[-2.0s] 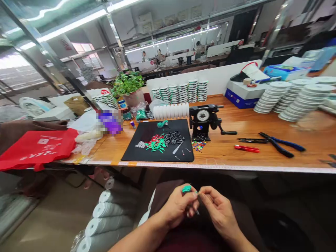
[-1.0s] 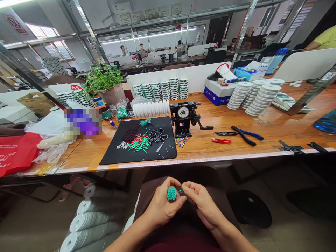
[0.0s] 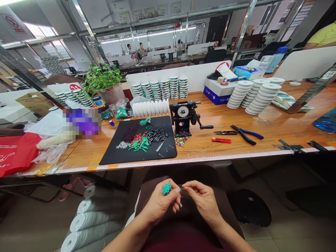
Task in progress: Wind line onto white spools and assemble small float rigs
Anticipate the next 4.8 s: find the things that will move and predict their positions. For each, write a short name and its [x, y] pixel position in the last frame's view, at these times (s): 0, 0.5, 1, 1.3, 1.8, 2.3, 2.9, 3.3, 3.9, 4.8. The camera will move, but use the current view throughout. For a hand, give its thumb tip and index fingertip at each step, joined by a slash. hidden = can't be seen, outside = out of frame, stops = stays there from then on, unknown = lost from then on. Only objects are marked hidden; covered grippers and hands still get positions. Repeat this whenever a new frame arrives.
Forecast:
bunch of teal-beaded wire pins: [167, 189] [168, 190] [170, 191] [170, 190] [171, 191] [164, 188] [144, 174] [154, 178] [167, 179] [171, 185]
left hand: [184, 187]/[178, 194] [185, 188]/[179, 193] [186, 188]/[179, 194] [186, 187]/[180, 193] [187, 189]/[180, 194] [182, 189]/[180, 194] [162, 176]/[159, 182] [172, 179]/[165, 185] [176, 182]/[175, 185] [184, 187]/[180, 195]
right hand: [184, 187]/[181, 188] [183, 190]/[180, 190] [186, 187]/[185, 190] [186, 188]/[184, 191] [183, 191]/[181, 193] [182, 190]/[179, 187] [197, 177]/[196, 180] [196, 179]/[194, 179] [186, 184]/[186, 188] [184, 186]/[183, 189]

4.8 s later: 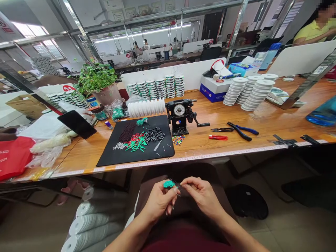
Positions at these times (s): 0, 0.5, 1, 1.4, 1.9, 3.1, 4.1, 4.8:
bunch of teal-beaded wire pins: [169, 184] [171, 187] [169, 187] [162, 187] [162, 186] [175, 190] [157, 182] [160, 191]
line rig with small green and black fittings: [180, 185] [178, 190] [179, 188] [199, 182] hidden hidden [179, 185] [180, 190]
left hand: [181, 186]/[178, 194] [185, 190]/[177, 198] [180, 190]/[175, 195] [176, 187]/[172, 193] [176, 188]/[174, 193] [180, 189]/[180, 186] [175, 182]/[175, 184] [179, 190]/[179, 190]
right hand: [182, 185]/[181, 188] [179, 190]/[177, 192] [180, 186]/[179, 188] [184, 187]/[182, 190] [178, 193]/[175, 191] [180, 178]/[181, 184] [183, 190]/[182, 194] [178, 191]/[174, 196]

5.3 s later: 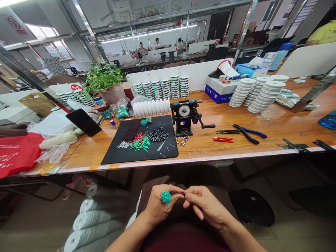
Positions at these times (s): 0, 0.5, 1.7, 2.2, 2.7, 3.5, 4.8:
bunch of teal-beaded wire pins: [166, 197] [163, 188] [166, 185] [166, 185] [164, 189] [168, 183] [173, 190]
line rig with small green and black fittings: [184, 194] [182, 191] [183, 190] [183, 191] [183, 190] [186, 186] [182, 189]
left hand: [183, 195]/[184, 193] [176, 188]/[176, 192] [182, 189]/[179, 193] [182, 190]/[180, 193] [181, 189]/[181, 192] [180, 189]/[179, 186] [178, 194]/[176, 197]
right hand: [183, 193]/[181, 200] [183, 192]/[179, 193] [190, 191]/[185, 195] [187, 194]/[183, 193] [186, 195]/[181, 190] [188, 184]/[188, 188] [184, 187]/[183, 191]

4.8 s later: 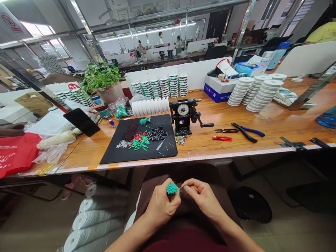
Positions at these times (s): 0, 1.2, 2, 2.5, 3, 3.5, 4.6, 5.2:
bunch of teal-beaded wire pins: [172, 189] [166, 189] [150, 173] [144, 159] [150, 143] stops
black thread snips: [226, 130] [226, 130] [226, 130] [226, 130] [226, 130] [226, 127] hidden [217, 146]
line rig with small green and black fittings: [181, 188] [183, 188] hidden hidden [194, 178] [188, 190] stops
left hand: [177, 193]/[175, 196] [181, 190]/[181, 194] [168, 173]/[164, 179] [154, 158]/[156, 163] [176, 164]/[177, 164] [186, 176]/[188, 184] [188, 183]/[188, 193] [186, 184]/[190, 184]
right hand: [183, 186]/[182, 190] [182, 191]/[180, 189] [188, 181]/[183, 186] [192, 179]/[191, 181] [196, 177]/[194, 177] [227, 131]/[221, 131] [201, 177]/[204, 191] [198, 170]/[191, 165]

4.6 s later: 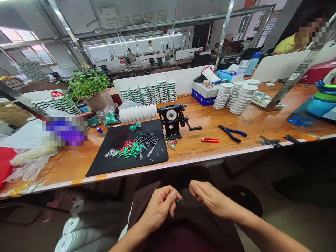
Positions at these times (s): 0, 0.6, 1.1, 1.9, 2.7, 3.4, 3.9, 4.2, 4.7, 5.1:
red lighter: [210, 140] [210, 140] [210, 140] [210, 140] [210, 140] [210, 140] [207, 138] [205, 142] [175, 187] [173, 189]
line rig with small green and black fittings: [180, 197] [178, 199] [177, 201] hidden hidden hidden [166, 200] [163, 202] hidden hidden
short dark red thread: hidden hidden hidden [96, 143] [117, 171] [145, 209] [147, 194] [146, 195] [147, 199] [147, 198]
left hand: [179, 190]/[181, 201] [177, 192]/[181, 191] [128, 153]/[130, 154] [109, 139]/[111, 143] [172, 204]/[170, 208] [175, 210]/[173, 212] [165, 191]/[165, 193] [165, 189]/[165, 193] [172, 195]/[171, 194] [168, 191]/[168, 192]
right hand: [192, 182]/[196, 197] [188, 176]/[181, 171] [178, 192]/[179, 197] [175, 200]/[174, 202] [172, 190]/[171, 189] [164, 194]/[164, 197] [203, 135]/[208, 138] [198, 145]/[200, 145] [168, 192]/[174, 201] [173, 188]/[172, 196]

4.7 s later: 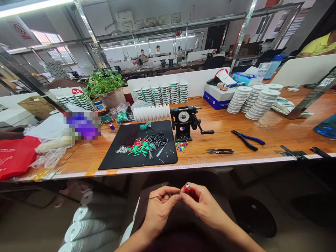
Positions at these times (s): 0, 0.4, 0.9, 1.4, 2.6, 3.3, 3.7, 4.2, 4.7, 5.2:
red lighter: [186, 188] [183, 191] [184, 196] [184, 194] [205, 152] stops
short dark red thread: [156, 197] [156, 196] [158, 196] [157, 196] [151, 191] [155, 194] [156, 196] stops
left hand: [182, 196]/[180, 195] [178, 192]/[177, 193] [180, 193]/[179, 195] [180, 191]/[178, 194] [173, 188]/[173, 187] [178, 191]/[174, 188] [182, 194]/[176, 191] stops
right hand: [178, 192]/[184, 202] [183, 189]/[181, 197] [183, 188]/[184, 209] [185, 185]/[183, 198] [182, 197]/[185, 205] [181, 199]/[183, 207] [181, 199]/[183, 207] [182, 200]/[183, 209] stops

